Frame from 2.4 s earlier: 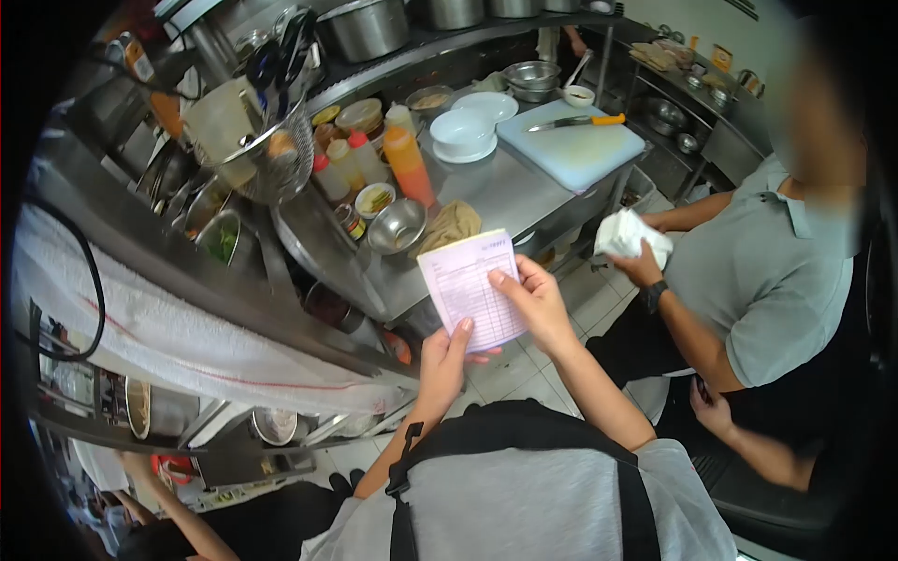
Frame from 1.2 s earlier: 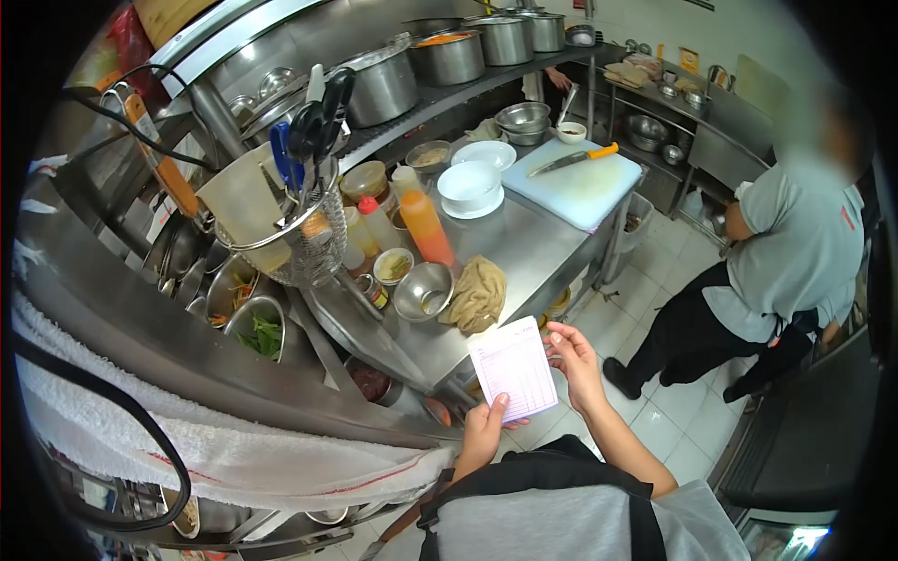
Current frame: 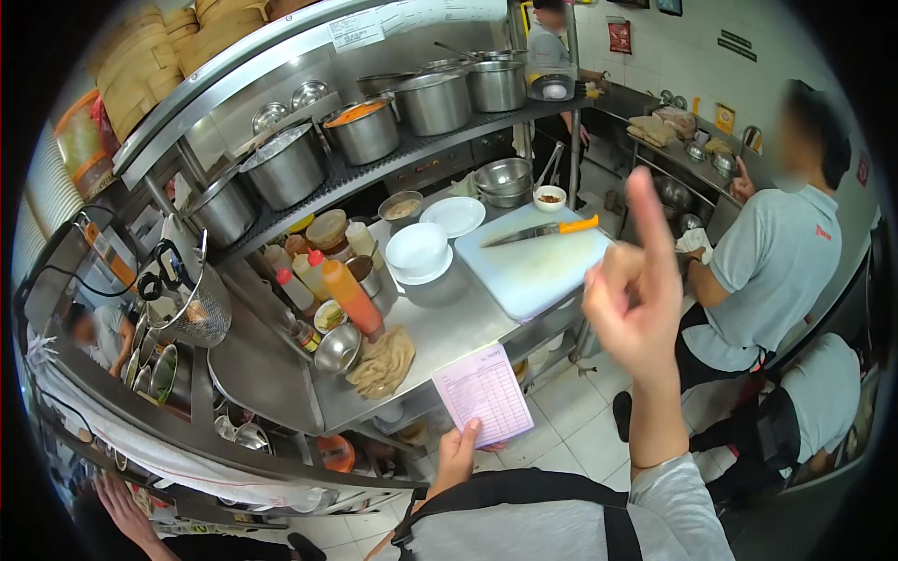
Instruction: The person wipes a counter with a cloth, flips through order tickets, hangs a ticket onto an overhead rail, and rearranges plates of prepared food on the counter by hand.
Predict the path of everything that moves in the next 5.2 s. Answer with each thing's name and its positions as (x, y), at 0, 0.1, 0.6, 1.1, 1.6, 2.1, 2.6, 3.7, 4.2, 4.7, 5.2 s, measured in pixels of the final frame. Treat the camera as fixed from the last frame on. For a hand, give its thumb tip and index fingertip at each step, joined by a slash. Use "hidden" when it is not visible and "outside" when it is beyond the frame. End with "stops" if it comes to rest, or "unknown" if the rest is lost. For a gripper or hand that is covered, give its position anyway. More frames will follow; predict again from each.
pink and yellow order tickets: (483, 396) (478, 387) (487, 357) (493, 341) (490, 337) (529, 307) (542, 323) (501, 342) (511, 347) stops
left hand: (473, 420)/(494, 426) (470, 414)/(492, 417) (481, 385)/(496, 383) (484, 369)/(499, 375) (482, 359)/(497, 367) (519, 329)/(535, 339) (527, 345)/(542, 355) (496, 374)/(511, 378) (501, 380)/(516, 381) stops
right hand: (597, 276)/(633, 173) (551, 334)/(555, 258) (512, 372)/(529, 328) (517, 383)/(545, 333) (572, 338)/(610, 295) (586, 295)/(613, 264) (555, 307)/(576, 272) (506, 357)/(524, 309) (510, 363)/(536, 315) stops

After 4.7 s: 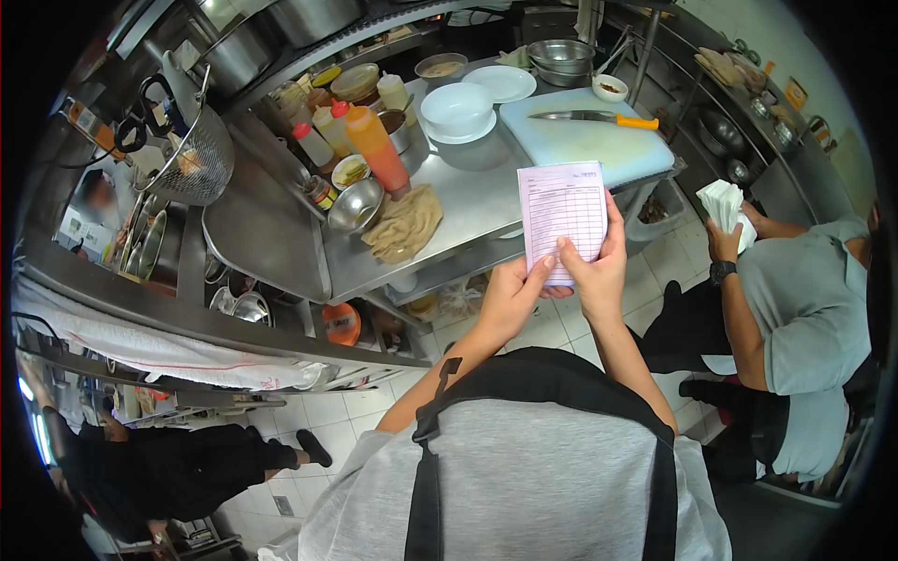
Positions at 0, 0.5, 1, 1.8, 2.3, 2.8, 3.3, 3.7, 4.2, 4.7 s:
pink and yellow order tickets: (564, 223) (567, 223) (575, 224) (567, 216) (579, 216) (580, 213) (599, 238) (689, 329) (704, 340) (700, 281)
left hand: (549, 258)/(564, 269) (554, 257)/(568, 269) (561, 256)/(574, 266) (549, 248)/(560, 261) (559, 248)/(569, 257) (566, 249)/(576, 255) (587, 263)/(592, 276) (669, 329)/(660, 341) (687, 330)/(677, 345) (684, 281)/(674, 299)
right hand: (563, 240)/(601, 192) (569, 239)/(607, 194) (577, 239)/(611, 201) (564, 234)/(590, 199) (577, 229)/(606, 199) (585, 232)/(612, 206) (628, 254)/(610, 246) (683, 353)/(675, 345) (688, 343)/(684, 341) (691, 289)/(681, 293)

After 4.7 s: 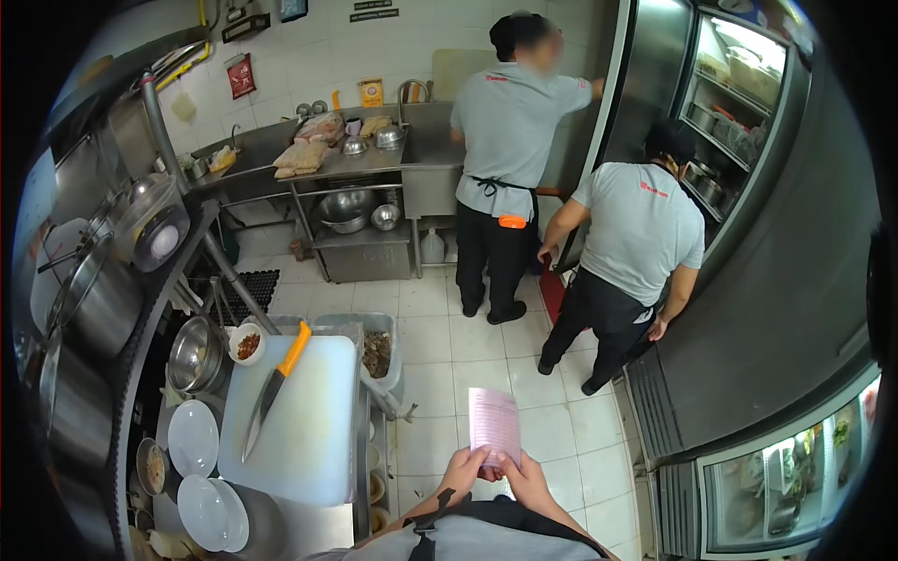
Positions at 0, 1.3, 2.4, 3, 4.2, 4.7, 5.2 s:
pink and yellow order tickets: (494, 428) (574, 466) (582, 409) (545, 409) (496, 395) (446, 374) (420, 365)
left hand: (485, 446)/(496, 458) (555, 486)/(552, 497) (569, 434)/(570, 437) (532, 434)/(535, 438) (487, 421)/(495, 425) (447, 404)/(457, 406) (423, 398)/(434, 399)
right hand: (501, 455)/(497, 459) (574, 492)/(555, 490) (574, 490)/(562, 483) (525, 488)/(518, 478) (497, 493)/(492, 482) (492, 493)/(487, 483) (483, 500)/(481, 468)

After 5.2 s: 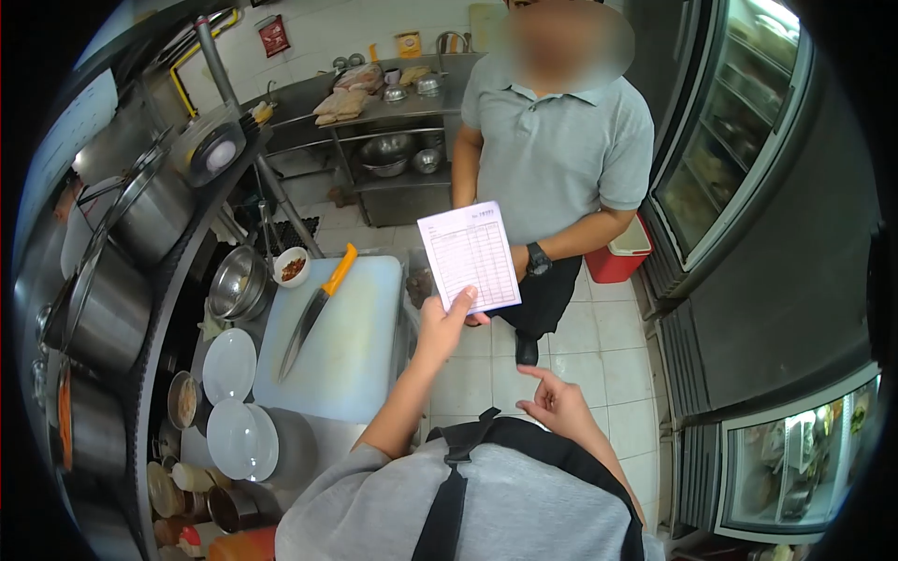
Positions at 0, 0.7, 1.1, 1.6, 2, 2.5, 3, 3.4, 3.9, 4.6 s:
pink and yellow order tickets: (470, 258) (464, 252) (475, 243) (484, 247) (507, 250) (573, 286) (715, 441) (745, 493) outside hidden
left hand: (472, 289)/(481, 294) (465, 283)/(476, 285) (470, 278)/(484, 277) (485, 279)/(494, 281) (503, 281)/(513, 284) (567, 319)/(573, 321) (694, 471)/(690, 470) (726, 513)/(722, 512) outside unknown
right hand: (525, 405)/(524, 369) (511, 373)/(539, 358) (443, 551)/outside (467, 478)/(439, 532) (527, 452)/(571, 354) (541, 520)/(539, 456) (601, 559)/(590, 548) outside outside outside

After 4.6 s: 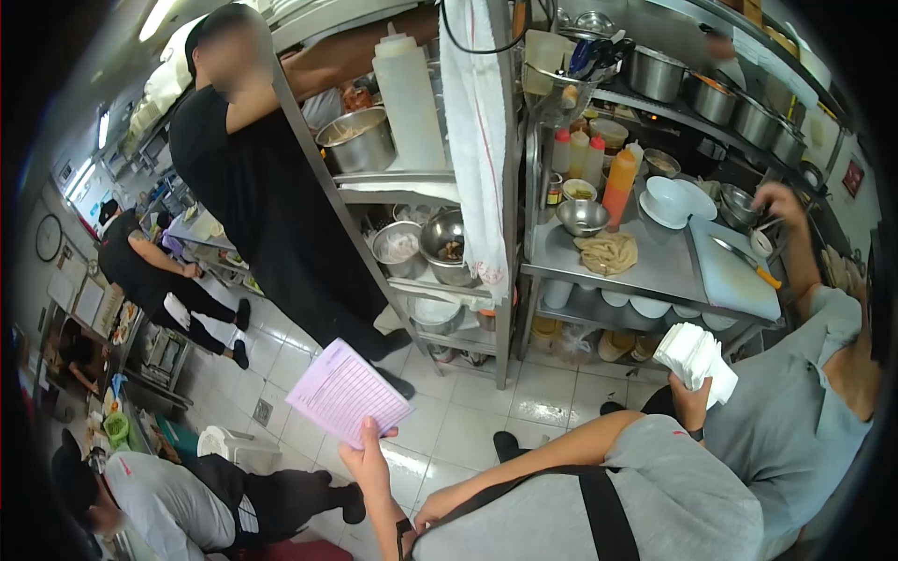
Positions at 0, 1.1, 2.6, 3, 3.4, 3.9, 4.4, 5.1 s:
pink and yellow order tickets: (348, 394) (309, 365) (197, 348) (175, 305) (168, 311) (149, 321) (152, 327) (143, 343)
left hand: (366, 418)/(374, 418) (319, 386)/(331, 389) (202, 362)/(211, 366) (179, 315)/(189, 318) (170, 321)/(178, 323) (153, 333)/(160, 334) (149, 342)/(150, 339) (140, 350)/(140, 350)
right hand: (430, 538)/(418, 537) (360, 492)/(356, 488) (154, 77)/(170, 30) (166, 62)/(180, 25) (201, 384)/(201, 383) (148, 314)/(154, 304) (152, 323)/(155, 327) (140, 344)/(143, 345)

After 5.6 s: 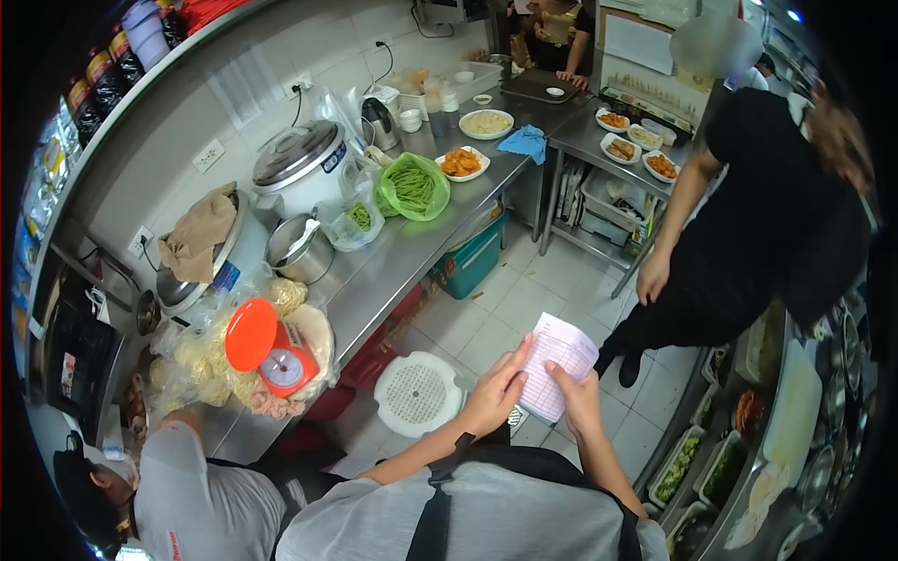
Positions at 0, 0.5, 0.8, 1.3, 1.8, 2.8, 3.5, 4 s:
pink and yellow order tickets: (557, 367) (501, 152) (459, 31) outside hidden hidden hidden hidden
left hand: (525, 379)/(531, 337) (482, 151)/(484, 145) (447, 37)/(447, 28) outside outside outside (482, 36)/(485, 42) (497, 64)/(504, 67)
right hand: (551, 364)/(549, 355) (560, 160)/(558, 153) (588, 131)/(586, 131) (556, 114)/(550, 115) (537, 111)/(532, 111) (523, 133)/(519, 126) stops

